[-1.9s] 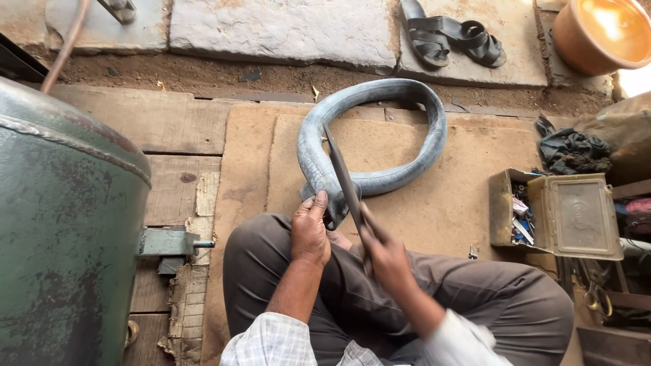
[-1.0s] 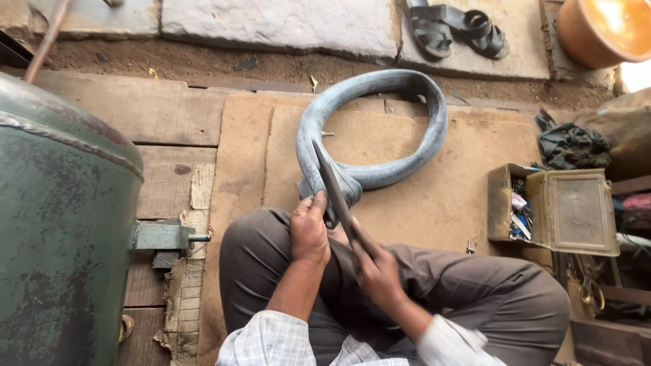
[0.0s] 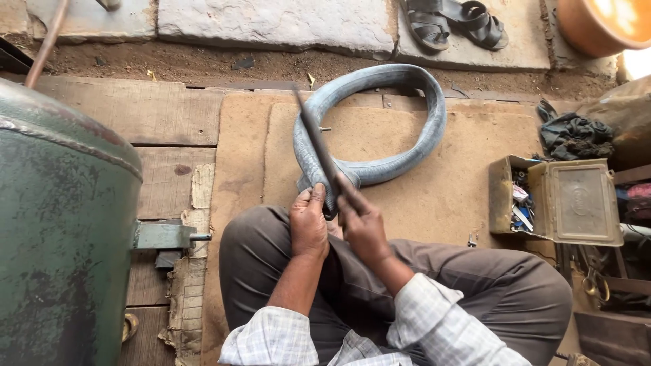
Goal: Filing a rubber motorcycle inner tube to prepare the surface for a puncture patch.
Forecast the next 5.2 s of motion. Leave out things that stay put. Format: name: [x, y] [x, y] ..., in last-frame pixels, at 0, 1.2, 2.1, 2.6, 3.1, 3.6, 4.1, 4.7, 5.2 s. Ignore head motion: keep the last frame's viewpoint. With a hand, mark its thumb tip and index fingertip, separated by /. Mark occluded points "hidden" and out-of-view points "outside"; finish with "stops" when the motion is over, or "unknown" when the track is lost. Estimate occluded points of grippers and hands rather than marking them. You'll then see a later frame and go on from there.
long metal file: [321, 153] [314, 166] [343, 211] [345, 211] [386, 204] [351, 157] [327, 146] [333, 158] [339, 175]
left hand: [318, 185]/[329, 187] [313, 190]/[324, 192] [315, 185]/[328, 187] [317, 182]/[330, 186] [320, 183]/[323, 172] [314, 184]/[321, 181] stops
right hand: [342, 201]/[342, 177] [339, 213]/[337, 190] [367, 255]/[363, 231] [368, 254]/[365, 231] [387, 243]/[374, 243] [360, 205]/[359, 182] [336, 189]/[342, 155] [344, 200]/[347, 169] [350, 215]/[353, 184]

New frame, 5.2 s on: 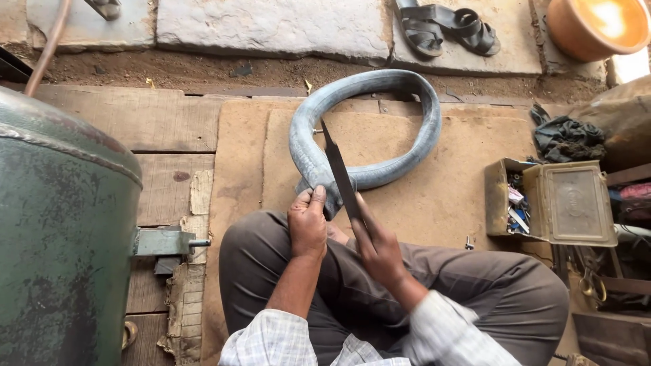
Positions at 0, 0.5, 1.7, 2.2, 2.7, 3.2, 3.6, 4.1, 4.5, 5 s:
long metal file: [344, 183] [356, 201] [348, 185] [354, 206] [344, 220] [344, 193] [323, 149] [350, 192] [330, 191] [317, 161]
right hand: [354, 223]/[358, 192] [364, 245]/[367, 214] [359, 231]/[362, 202] [363, 247]/[366, 218] [357, 262]/[358, 232] [349, 227]/[366, 196] [340, 185]/[344, 161] [363, 233]/[364, 211] [345, 232]/[345, 207] [335, 200]/[335, 177]

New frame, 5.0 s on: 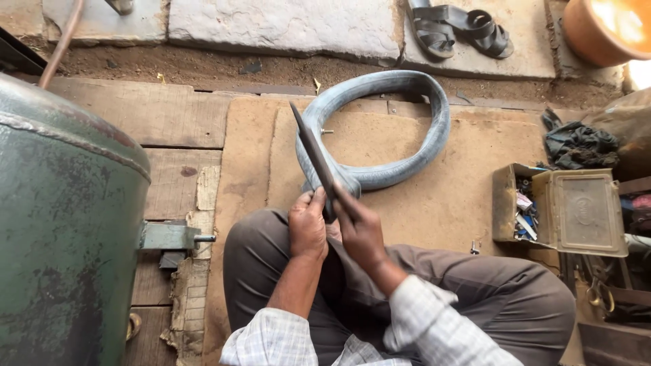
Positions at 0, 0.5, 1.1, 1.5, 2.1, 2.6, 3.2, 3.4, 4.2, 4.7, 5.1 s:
grey rubber inner tube: [309, 164] [315, 160] [334, 154] [327, 158] [329, 159] [333, 164] [333, 163] [330, 162] [330, 164] [312, 163] [314, 160]
long metal file: [319, 164] [324, 162] [346, 168] [361, 221] [362, 226] [434, 285] [486, 365] outside [492, 361] [412, 204] [350, 167]
left hand: [319, 188]/[330, 189] [323, 188]/[334, 190] [332, 192]/[342, 192] [327, 192]/[338, 195] [329, 192]/[339, 193] [333, 192]/[345, 191] [333, 190]/[346, 190] [332, 191]/[343, 192] [333, 191]/[344, 190] [317, 181]/[324, 177] [317, 181]/[324, 176]
right hand: [337, 203]/[337, 180] [335, 210]/[334, 188] [359, 206]/[358, 185] [378, 256]/[376, 232] [383, 263]/[380, 241] [405, 281]/[425, 289] [440, 342]/[473, 352] [443, 340]/[476, 351] [446, 326]/[470, 344] [404, 232]/[402, 212] [366, 206]/[369, 184]

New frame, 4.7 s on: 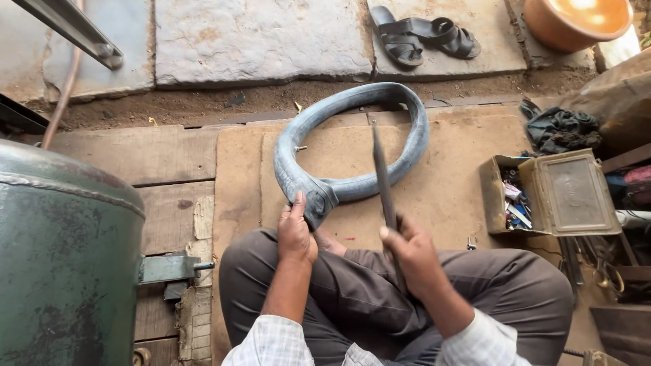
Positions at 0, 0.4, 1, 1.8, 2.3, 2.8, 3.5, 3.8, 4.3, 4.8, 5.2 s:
long metal file: [388, 203] [327, 175] [337, 211] [322, 175] [345, 206] [338, 207] [337, 207] [306, 166] [305, 163] [326, 186] [336, 215]
right hand: [382, 230]/[381, 212] [346, 210]/[348, 190] [361, 245]/[356, 225] [343, 214]/[339, 192] [364, 244]/[360, 223] [361, 246]/[358, 224] [357, 245]/[354, 222] [327, 205]/[325, 182] [330, 206]/[327, 182] [346, 222]/[343, 200] [359, 251]/[354, 229]

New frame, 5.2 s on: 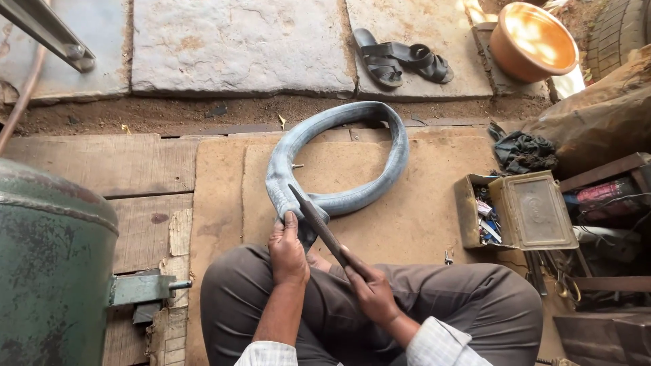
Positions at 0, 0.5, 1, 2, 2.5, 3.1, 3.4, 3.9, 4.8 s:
long metal file: [324, 234] [308, 222] [300, 201] [310, 190] [330, 220] [352, 222] [379, 233] [383, 219] [322, 221]
left hand: [287, 213]/[298, 205] [285, 215]/[295, 209] [292, 216]/[299, 208] [290, 211]/[300, 203] [286, 208]/[296, 205] [282, 208]/[298, 206] [315, 231]/[312, 206] [316, 236]/[306, 207] [316, 231]/[317, 218]
right hand: [347, 270]/[342, 248] [335, 261]/[330, 239] [326, 239]/[322, 216] [331, 234]/[326, 211] [353, 265]/[349, 243] [363, 260]/[360, 244] [387, 238]/[379, 238] [396, 239]/[366, 242] [338, 251]/[336, 224]

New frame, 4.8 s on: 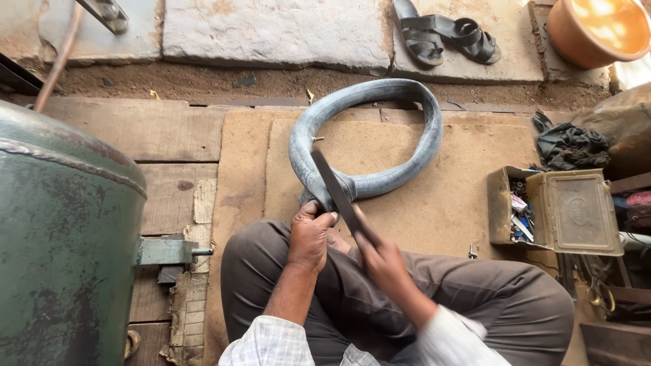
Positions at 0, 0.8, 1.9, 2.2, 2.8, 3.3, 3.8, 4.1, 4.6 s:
long metal file: [343, 203] [337, 184] [330, 162] [358, 237] [357, 233] [369, 232] [356, 198] [343, 195] [359, 229]
right hand: [357, 235]/[357, 207] [350, 220]/[349, 193] [341, 202]/[343, 175] [375, 275]/[373, 247] [375, 270]/[373, 242] [384, 269]/[381, 241] [374, 236]/[371, 207] [356, 232]/[356, 204] [375, 268]/[374, 240]

